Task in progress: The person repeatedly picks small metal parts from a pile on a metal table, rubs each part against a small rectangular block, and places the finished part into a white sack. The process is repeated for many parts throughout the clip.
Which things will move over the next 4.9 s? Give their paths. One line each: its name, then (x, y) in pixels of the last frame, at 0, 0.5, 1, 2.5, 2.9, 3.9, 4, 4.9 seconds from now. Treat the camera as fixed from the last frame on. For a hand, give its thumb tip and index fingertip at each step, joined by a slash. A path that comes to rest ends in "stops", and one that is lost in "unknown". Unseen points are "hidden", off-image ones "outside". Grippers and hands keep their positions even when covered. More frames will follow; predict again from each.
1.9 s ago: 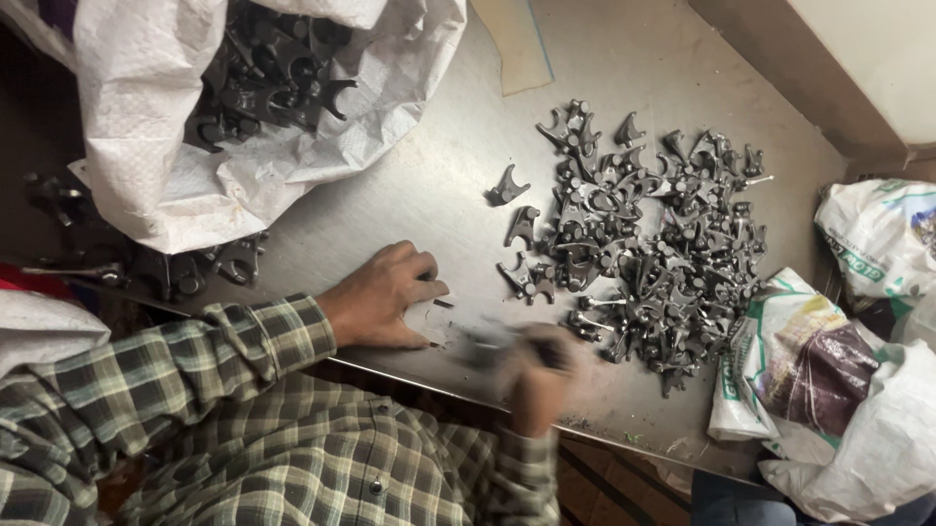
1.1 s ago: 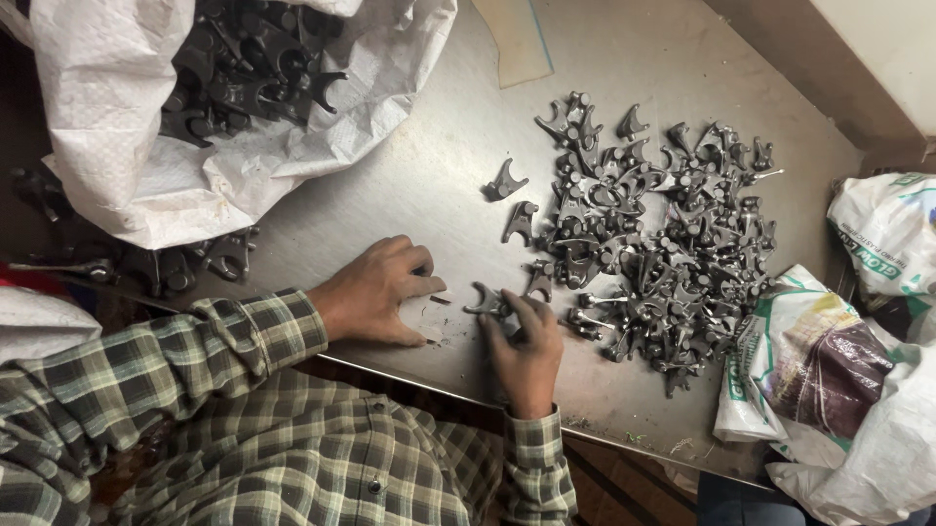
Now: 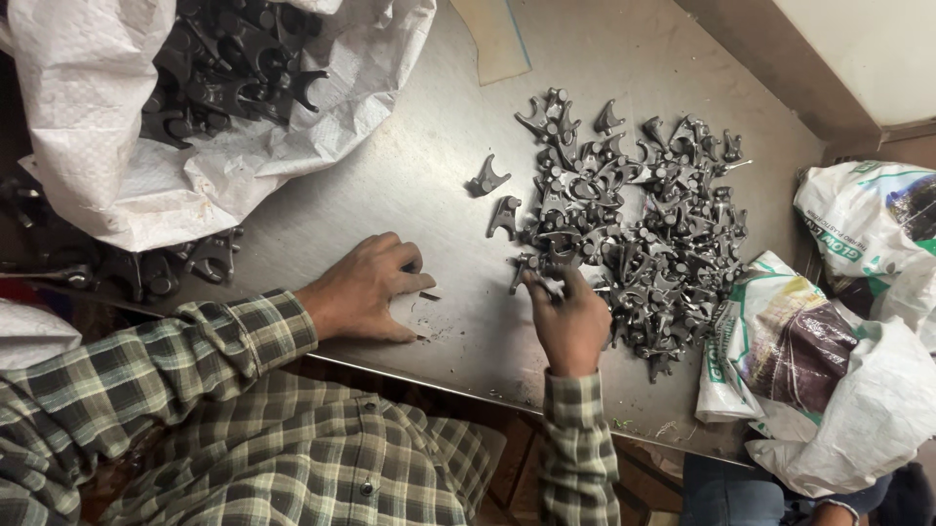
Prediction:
grey metal shift fork: (524, 272) (494, 311) (458, 321) hidden hidden hidden hidden hidden
grey metal shift fork: (486, 178) (486, 178) (486, 178) (493, 206) (475, 318) hidden hidden hidden
grey metal shift fork: (503, 216) (503, 216) (503, 216) (503, 216) (503, 216) (495, 218) (488, 242) (449, 323)
right hand: (525, 279)/(550, 281) (501, 313)/(505, 300) (471, 337)/(481, 312) (485, 213)/(501, 210) (476, 333)/(493, 308) (502, 231)/(490, 205) (501, 243)/(491, 218) (448, 339)/(459, 311)

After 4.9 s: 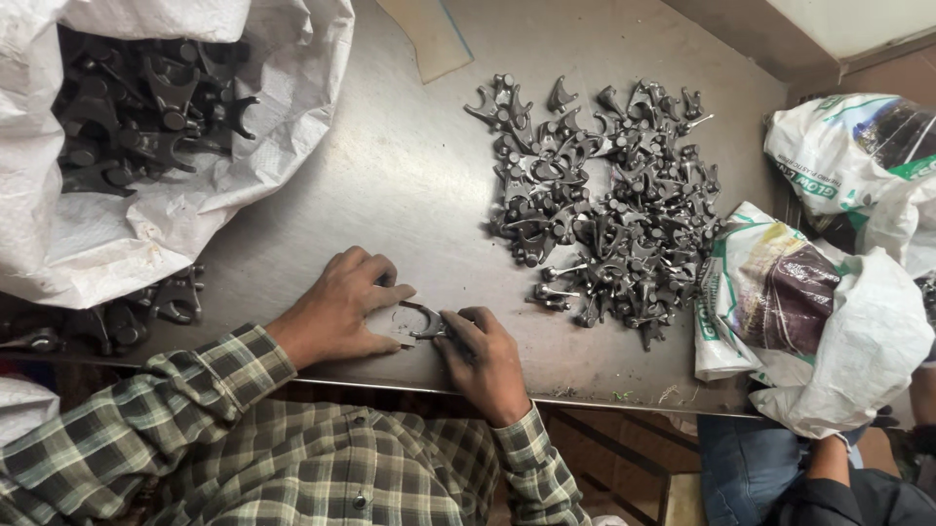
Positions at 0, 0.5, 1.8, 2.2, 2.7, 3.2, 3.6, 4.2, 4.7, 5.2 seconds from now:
grey metal shift fork: hidden (529, 348) (495, 341) (454, 333) (431, 325) (479, 344) hidden hidden hidden hidden
left hand: (397, 347)/(412, 293) (391, 353)/(408, 295) (389, 354)/(402, 298) (389, 353)/(404, 297) (400, 348)/(413, 293) (410, 338)/(425, 287) (414, 328)/(429, 276) (424, 326)/(439, 264) (420, 323)/(436, 262) (410, 338)/(431, 275)
right hand: (438, 339)/(444, 311) (545, 355)/(546, 319) (508, 354)/(511, 324) (455, 343)/(466, 322) (440, 337)/(447, 317) (481, 353)/(486, 338) (382, 190)/(403, 81) (466, 285)/(492, 265) (462, 275)/(489, 248) (532, 211)/(560, 192)

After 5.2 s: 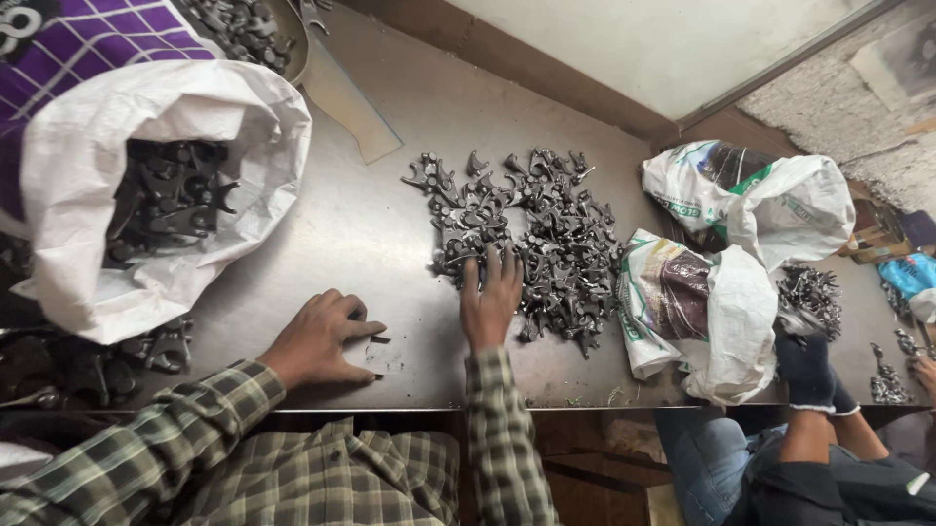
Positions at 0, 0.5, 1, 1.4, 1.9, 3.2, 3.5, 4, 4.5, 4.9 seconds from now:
grey metal shift fork: hidden hidden (432, 323) (432, 323) (432, 323) (432, 323) (432, 323) (436, 369) (429, 369) (405, 361)
left hand: (378, 382)/(391, 324) (365, 397)/(383, 342) (368, 402)/(375, 353) (371, 402)/(380, 356) (371, 400)/(379, 357) (370, 404)/(383, 343) stops
right hand: (470, 257)/(491, 240) (388, 260)/(421, 225) (526, 229)/(557, 212) (573, 250)/(605, 215) (534, 233)/(553, 229) (591, 439)/(595, 422) (472, 352)/(460, 324) (439, 394)/(440, 361) (437, 391)/(443, 362) (416, 383)/(422, 358)

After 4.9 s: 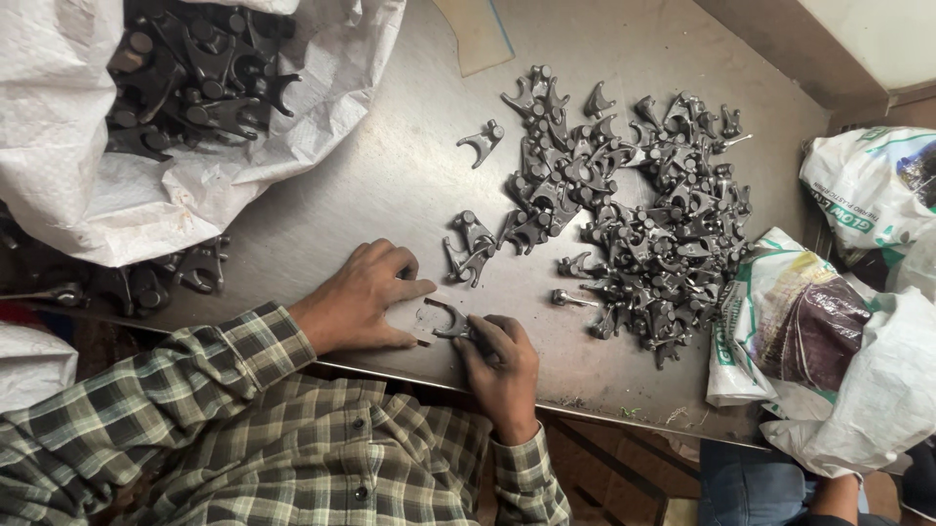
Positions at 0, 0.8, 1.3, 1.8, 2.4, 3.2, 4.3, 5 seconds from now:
grey metal shift fork: (453, 260) (456, 265) (488, 336) (458, 320) (454, 320) hidden hidden hidden
grey metal shift fork: (475, 263) (475, 263) (475, 263) (475, 263) (475, 263) (475, 263) (456, 329) hidden
grey metal shift fork: (472, 231) (472, 231) (472, 231) (472, 231) (472, 231) (472, 231) (472, 231) (466, 261)
right hand: (461, 339)/(473, 314) (458, 290)/(477, 270) (497, 347)/(508, 322) (467, 339)/(481, 315) (465, 334)/(475, 309) (511, 308)/(524, 299) (472, 344)/(479, 318) (448, 208)/(439, 169)

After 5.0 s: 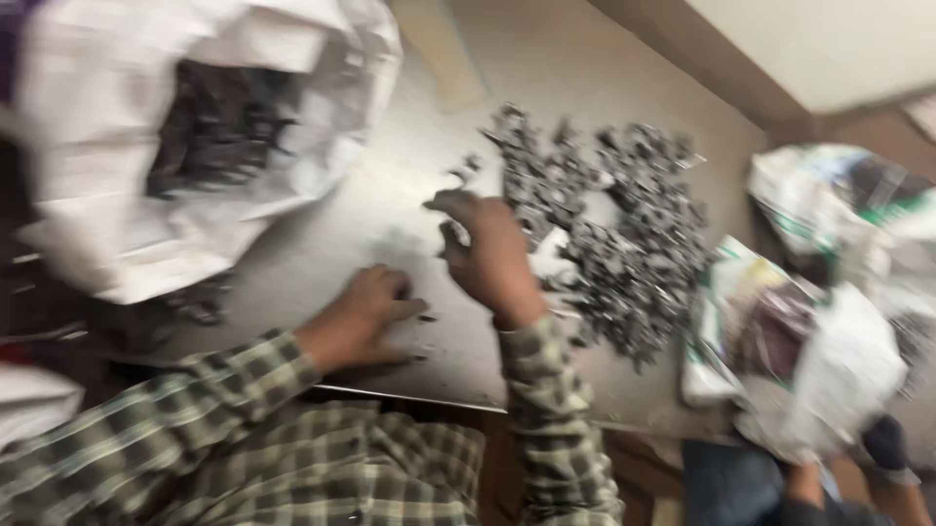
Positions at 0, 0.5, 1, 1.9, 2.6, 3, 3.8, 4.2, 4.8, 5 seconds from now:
grey metal shift fork: (452, 283) (445, 299) (432, 338) hidden hidden hidden hidden hidden hidden hidden
grey metal shift fork: hidden hidden hidden (499, 265) (506, 310) (475, 332) (440, 339) hidden hidden hidden
grey metal shift fork: hidden hidden hidden hidden (492, 254) (492, 254) (492, 254) (492, 254) (477, 334) (450, 341)
left hand: (411, 359)/(433, 304) (378, 354)/(395, 300) (391, 364)/(406, 301) (406, 364)/(424, 310) stops
right hand: (435, 233)/(425, 198) (435, 311)/(448, 285) (437, 355)/(452, 333) (490, 293)/(503, 259) (516, 302)/(525, 294) (476, 348)/(489, 320) (445, 355)/(454, 331) (511, 306)/(509, 291) (477, 349)/(488, 323) (455, 358)/(467, 331)

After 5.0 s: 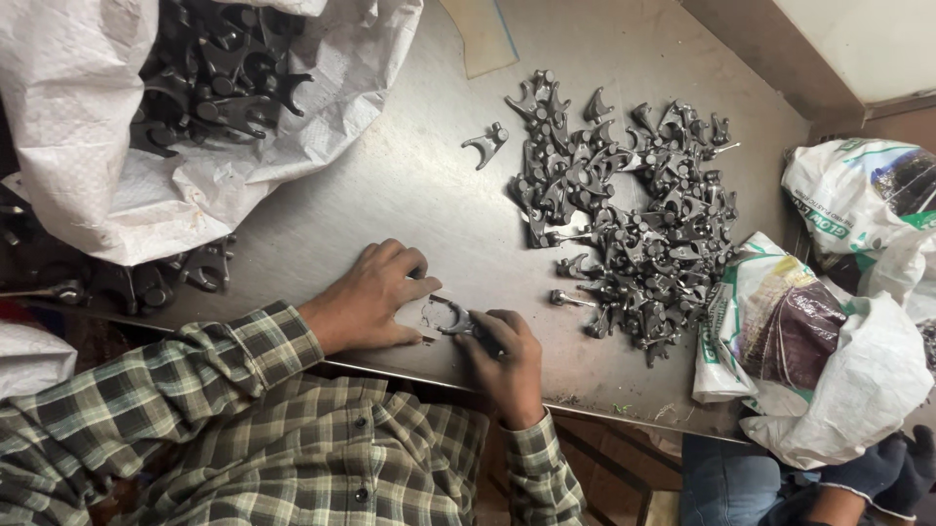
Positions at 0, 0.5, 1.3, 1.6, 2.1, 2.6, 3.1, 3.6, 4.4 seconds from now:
grey metal shift fork: (458, 320) (455, 316) (439, 276) (261, 223) stops
grey metal shift fork: hidden hidden hidden hidden (519, 286) (473, 312) (456, 307) (458, 314) hidden
left hand: (417, 342)/(436, 285) (417, 340)/(436, 287) (426, 323)/(439, 281) (424, 326)/(444, 273) (418, 329)/(437, 275) (418, 330)/(434, 276) (415, 333)/(436, 278) stops
right hand: (461, 337)/(476, 311) (458, 330)/(471, 306) (457, 281)/(457, 271) (482, 242)/(494, 232) (524, 277)/(516, 279) (472, 324)/(485, 301) (465, 322)/(475, 301) (468, 329)/(475, 308) (560, 304)/(555, 282)

